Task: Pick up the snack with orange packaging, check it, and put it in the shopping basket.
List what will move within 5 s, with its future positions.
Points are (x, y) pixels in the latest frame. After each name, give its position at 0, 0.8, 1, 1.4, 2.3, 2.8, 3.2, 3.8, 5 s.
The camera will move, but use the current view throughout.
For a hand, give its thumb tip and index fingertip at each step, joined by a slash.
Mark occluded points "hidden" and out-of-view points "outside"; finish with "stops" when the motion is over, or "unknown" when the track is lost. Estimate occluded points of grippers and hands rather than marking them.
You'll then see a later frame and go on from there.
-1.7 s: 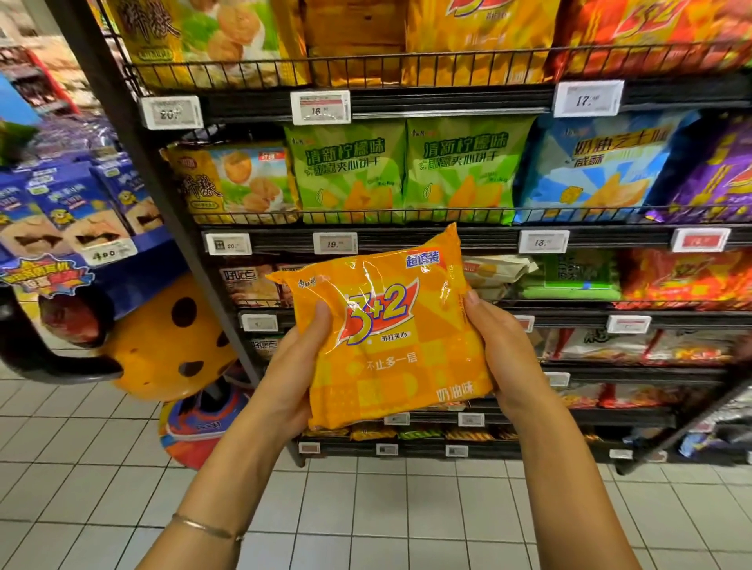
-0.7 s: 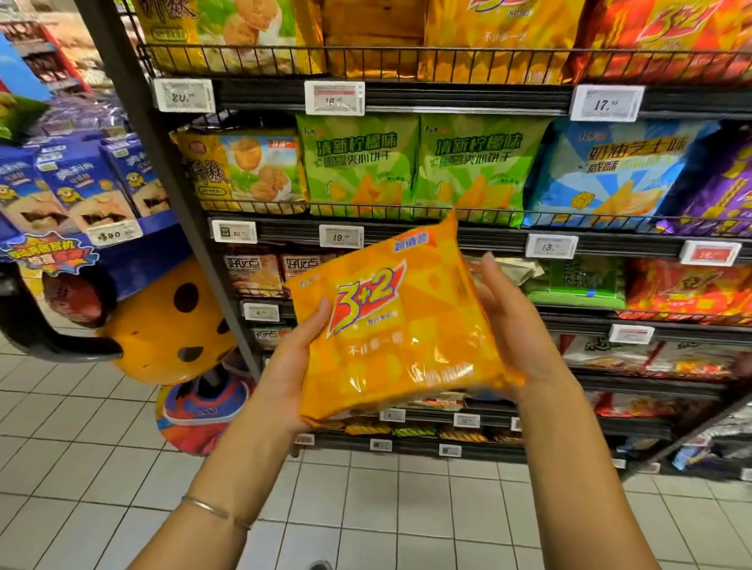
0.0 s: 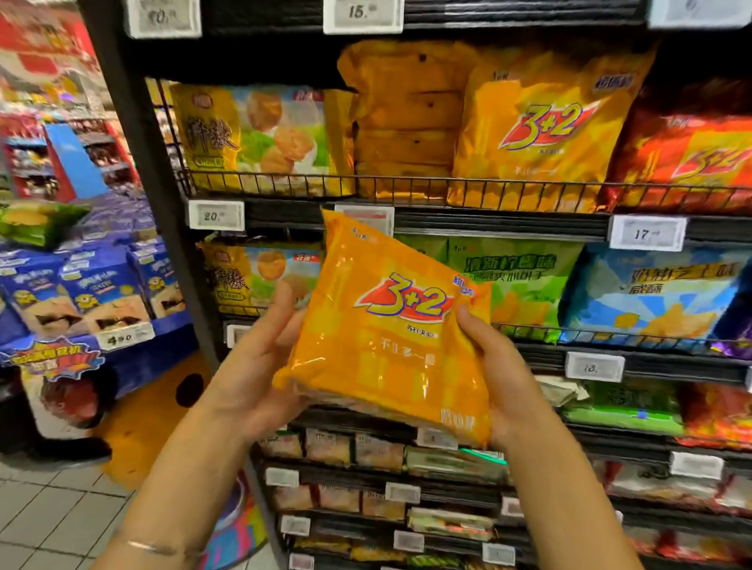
orange 3+2 cracker pack: (394, 329) (411, 138) (407, 132) (414, 115) (377, 130) (388, 112) (398, 110) (396, 110) (392, 99)
left hand: (297, 283)/(358, 299) (336, 106)/(326, 97) (363, 119)/(340, 119) (366, 91)/(340, 93) (333, 84)/(321, 81) (358, 72)/(335, 71) (377, 91)/(349, 68) (391, 188)/(338, 49) (359, 127)/(307, 83)
right hand: (453, 306)/(421, 309) (453, 96)/(466, 97) (450, 90)/(461, 94) (466, 83)/(486, 74) (438, 110)/(421, 118) (442, 70)/(453, 80) (456, 83)/(471, 58) (444, 108)/(479, 73) (420, 112)/(477, 77)

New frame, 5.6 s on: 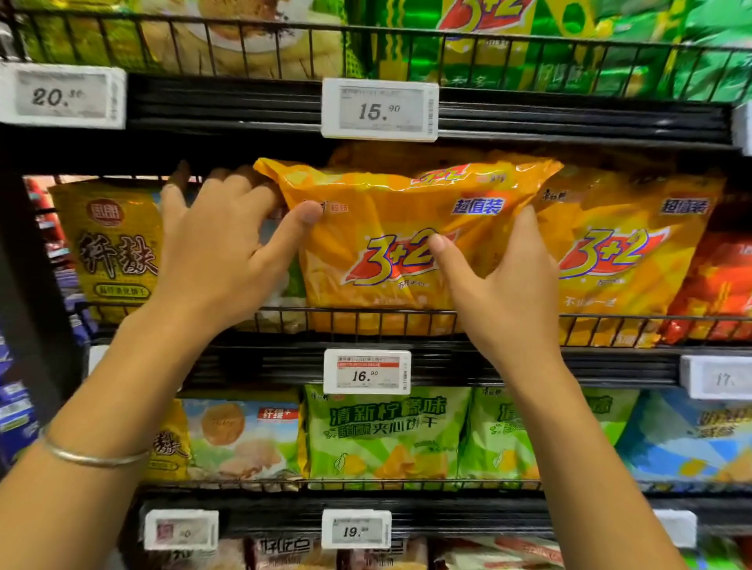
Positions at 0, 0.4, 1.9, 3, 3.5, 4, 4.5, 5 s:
orange 3+2 cracker pack: (617, 256) (617, 256) (694, 247) outside outside outside outside hidden
left hand: (313, 194)/(288, 223) (330, 182)/(289, 206) (576, 282)/(514, 217) (668, 278)/(679, 201) outside/(636, 380) outside outside outside
right hand: (434, 231)/(477, 215) (461, 242)/(535, 188) (657, 288)/(654, 263) outside outside outside outside outside

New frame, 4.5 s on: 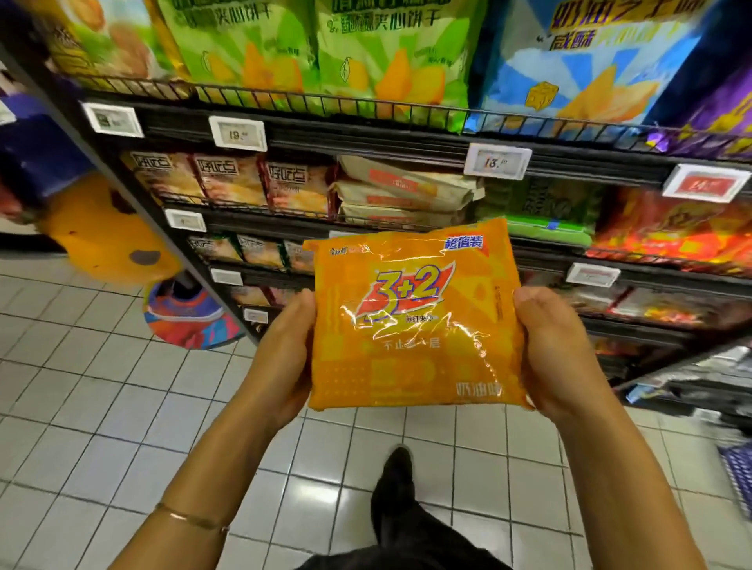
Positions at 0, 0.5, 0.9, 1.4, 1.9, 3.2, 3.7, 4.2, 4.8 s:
orange 3+2 cracker pack: (415, 317) (439, 460) (495, 476) (526, 510) (524, 523) (625, 541) (623, 569) (623, 514) (604, 518)
left hand: (310, 289)/(337, 296) (341, 423)/(358, 431) (382, 431)/(402, 435) (436, 485)/(464, 499) (470, 492)/(471, 451) outside/(644, 538) (546, 555)/(556, 511) (528, 512)/(625, 556) (551, 515)/(536, 485)
right hand: (509, 288)/(493, 296) (540, 444)/(523, 464) (594, 436)/(578, 405) (634, 477)/(587, 465) (619, 525)/(575, 453) (680, 461)/(613, 415) outside/(670, 445) (711, 439)/(647, 446) (724, 458)/(640, 456)

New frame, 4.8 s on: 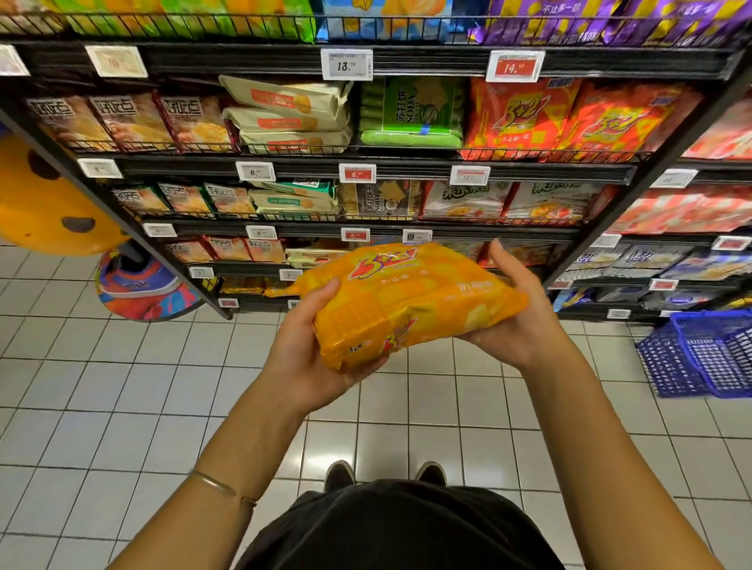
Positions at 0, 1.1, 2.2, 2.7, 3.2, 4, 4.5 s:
orange 3+2 cracker pack: (405, 300) (396, 269) (425, 335) (546, 319) (564, 316) (525, 248) (652, 266)
left hand: (344, 282)/(361, 289) (349, 242)/(341, 226) (381, 281)/(362, 258) (558, 317)/(526, 238) (584, 385)/(549, 294) (460, 193)/(491, 207) (557, 214)/(590, 246)
right hand: (487, 245)/(440, 261) (447, 299)/(424, 296) (475, 281)/(452, 288) (531, 286)/(492, 294) (536, 315)/(506, 311) (632, 210)/(586, 223) (748, 236)/(740, 243)

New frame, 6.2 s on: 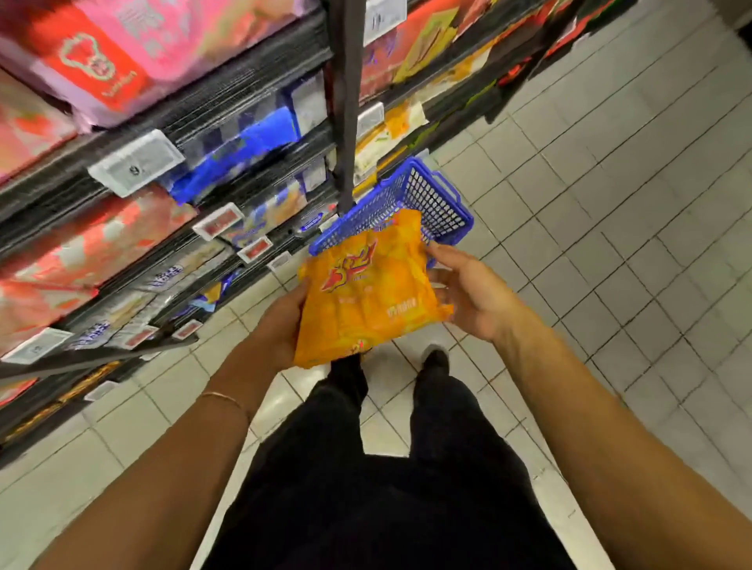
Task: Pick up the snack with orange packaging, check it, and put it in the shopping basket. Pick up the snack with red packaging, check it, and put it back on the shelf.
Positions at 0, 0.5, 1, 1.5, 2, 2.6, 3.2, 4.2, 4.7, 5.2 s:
orange 3+2 cracker pack: (367, 291) (381, 248) (371, 265) (380, 280) (380, 280) hidden hidden hidden hidden hidden
left hand: (309, 278)/(336, 285) (355, 246)/(360, 249) (355, 261)/(364, 265) (310, 321)/(335, 302) outside outside unknown
right hand: (426, 246)/(419, 254) (393, 232)/(396, 235) (378, 244)/(375, 254) (451, 200)/(429, 220) (395, 351)/(369, 348) outside unknown

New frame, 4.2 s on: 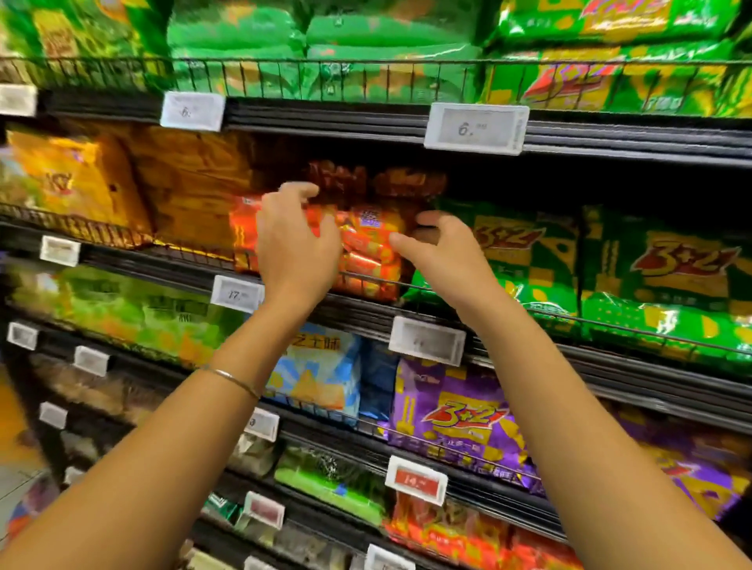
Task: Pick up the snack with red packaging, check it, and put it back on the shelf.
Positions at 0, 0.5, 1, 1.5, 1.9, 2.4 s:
red 3+2 biscuit pack: (335, 247) (302, 209) (296, 423) outside outside outside
left hand: (326, 219)/(312, 194) (256, 215)/(221, 197) (218, 404)/(202, 395) (175, 549)/(241, 543) outside outside
right hand: (390, 235)/(416, 219) (386, 219)/(410, 188) (404, 403)/(416, 368) (435, 543)/(427, 543) outside outside

